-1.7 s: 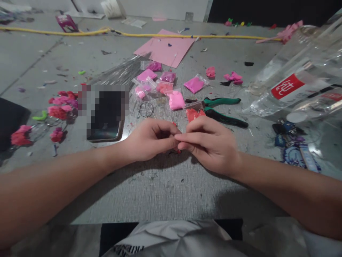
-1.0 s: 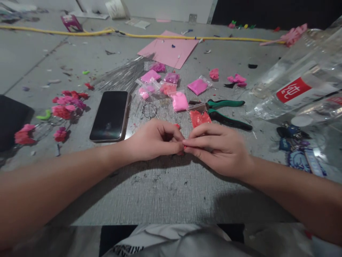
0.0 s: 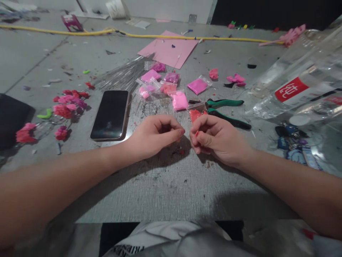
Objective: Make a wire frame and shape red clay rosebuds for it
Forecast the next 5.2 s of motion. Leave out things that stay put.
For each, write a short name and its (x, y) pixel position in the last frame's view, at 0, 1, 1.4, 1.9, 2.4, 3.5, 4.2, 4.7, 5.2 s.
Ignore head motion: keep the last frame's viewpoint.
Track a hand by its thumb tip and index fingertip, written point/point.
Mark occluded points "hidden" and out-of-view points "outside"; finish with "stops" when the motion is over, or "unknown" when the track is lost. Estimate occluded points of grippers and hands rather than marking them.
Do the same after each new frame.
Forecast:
red clay rosebud: (181, 148) (186, 150) (193, 134) (194, 135) (198, 136) (197, 138) (199, 142) (198, 144) (182, 152)
left hand: (184, 133)/(180, 140) (184, 146)/(188, 151) (196, 135)/(198, 135) (198, 136)/(200, 135) (198, 139)/(206, 137) (195, 140)/(211, 136) (198, 147)/(219, 139) (193, 145)/(216, 141) (181, 152)/(190, 157)
right hand: (194, 136)/(194, 133) (211, 127)/(200, 135) (202, 144)/(191, 155) (196, 140)/(187, 152) (195, 140)/(187, 154) (196, 147)/(188, 157) (194, 146)/(190, 159) (193, 149)/(189, 155) (203, 126)/(207, 134)

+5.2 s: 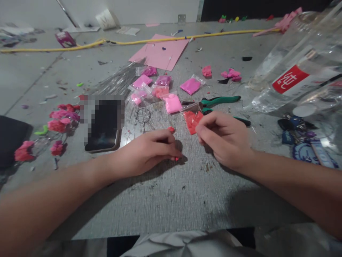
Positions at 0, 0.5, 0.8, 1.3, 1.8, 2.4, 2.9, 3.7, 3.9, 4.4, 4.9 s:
red clay lump: (172, 130) (172, 130) (171, 130) (179, 137) (177, 141) (169, 138) (162, 130) (161, 129) stops
left hand: (176, 158)/(186, 162) (175, 157)/(182, 158) (171, 137)/(174, 126) (182, 143)/(183, 134) (182, 145)/(185, 141) (172, 138)/(176, 135) (171, 135)/(174, 128) (183, 145)/(179, 150) (183, 144)/(178, 150) (180, 150)/(175, 153) (178, 151)/(174, 157)
right hand: (196, 130)/(200, 138) (190, 131)/(196, 138) (189, 132)/(194, 139) (185, 141)/(183, 138) (183, 143)/(183, 145) (183, 136)/(185, 138) (184, 136)/(183, 140) (182, 147)/(177, 147) (183, 148)/(173, 146) (180, 150)/(175, 150) (177, 155)/(180, 150)

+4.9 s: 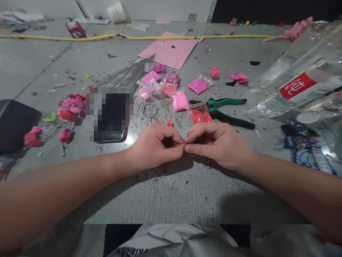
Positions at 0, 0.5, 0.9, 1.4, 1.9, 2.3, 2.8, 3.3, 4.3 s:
red clay rosebud: (183, 157) (183, 157) (183, 149) (183, 135) (193, 137) (195, 139) (197, 140) (197, 138) (197, 143)
left hand: (184, 147)/(180, 152) (182, 148)/(185, 147) (180, 161)/(188, 161) (185, 136)/(189, 135) (195, 141)/(196, 134) (200, 146)/(199, 136) (202, 146)/(200, 138) (202, 147)/(200, 137) (197, 146)/(203, 139)
right hand: (184, 149)/(187, 145) (196, 133)/(195, 137) (205, 118)/(203, 135) (203, 133)/(196, 150) (194, 145)/(194, 158) (193, 143)/(193, 157) (193, 142)/(194, 157) (195, 143)/(199, 158) (192, 150)/(192, 159)

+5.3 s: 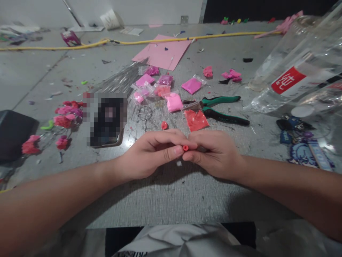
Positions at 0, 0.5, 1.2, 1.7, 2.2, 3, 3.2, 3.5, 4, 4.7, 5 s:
red clay rosebud: (186, 148) (186, 150) (180, 155) stops
red clay lump: (165, 126) (165, 126) (165, 126) (165, 123) (175, 133) (175, 136) (174, 136) (175, 136) (175, 137) (177, 139) (177, 142)
left hand: (185, 151)/(200, 149) (184, 153)/(204, 146) (176, 154)/(180, 148) (169, 130)/(168, 123) (179, 142)/(180, 137) (180, 143)/(180, 140) (179, 144)/(182, 138) (179, 144)/(185, 137) (180, 145)/(183, 139) (181, 146)/(184, 142) (180, 148)/(183, 145)
right hand: (182, 160)/(192, 160) (185, 157)/(191, 161) (196, 117)/(200, 135) (191, 126)/(197, 139) (181, 138)/(179, 138) (183, 140)/(180, 139) (182, 141)/(179, 140) (182, 142)/(179, 141) (181, 143)/(182, 143) (183, 144)/(183, 144) (183, 147)/(183, 147)

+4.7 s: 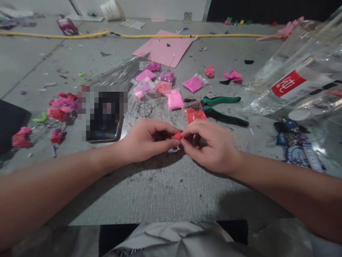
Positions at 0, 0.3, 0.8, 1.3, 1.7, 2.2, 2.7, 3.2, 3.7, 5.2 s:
red clay lump: (178, 136) (177, 139) (176, 129) (177, 132) (177, 132) (173, 137) (174, 129) (169, 126) stops
left hand: (181, 144)/(184, 140) (180, 146)/(183, 143) (180, 137)/(180, 131) (180, 138)/(180, 132) (181, 136)/(181, 133) (179, 139)/(178, 140) (170, 132)/(176, 133) (173, 128)/(175, 122) (181, 136)/(181, 140) (177, 147)/(178, 151)
right hand: (183, 142)/(183, 142) (182, 145)/(183, 145) (191, 121)/(195, 130) (179, 136)/(180, 134) (181, 134)/(180, 137) (189, 131)/(192, 138) (179, 135)/(186, 133) (183, 131)/(188, 134) (188, 135)/(182, 132) (179, 155)/(183, 139)

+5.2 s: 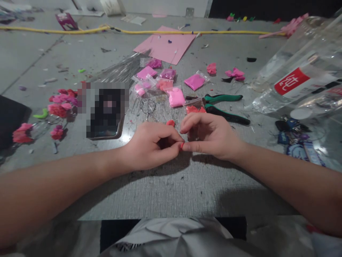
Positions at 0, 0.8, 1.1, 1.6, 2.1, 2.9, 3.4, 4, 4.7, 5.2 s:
red clay rosebud: hidden (180, 148) (179, 129) (184, 138) (185, 139) (185, 141) (187, 142) (188, 142) (189, 144) (190, 146)
left hand: (179, 145)/(179, 149) (178, 146)/(184, 149) (183, 137)/(178, 133) (188, 145)/(185, 137) (187, 145)/(184, 136) (188, 150)/(185, 143) (186, 149)/(186, 142) (186, 147)/(189, 141) (187, 148)/(195, 144) (187, 149)/(198, 145)
right hand: (181, 152)/(185, 136) (199, 115)/(195, 128) (203, 128)/(194, 143) (188, 146)/(190, 153) (188, 148)/(187, 152) (187, 151)/(188, 153) (189, 149)/(190, 153) (191, 150)/(190, 155) (189, 157)/(192, 156) (188, 154)/(193, 158)

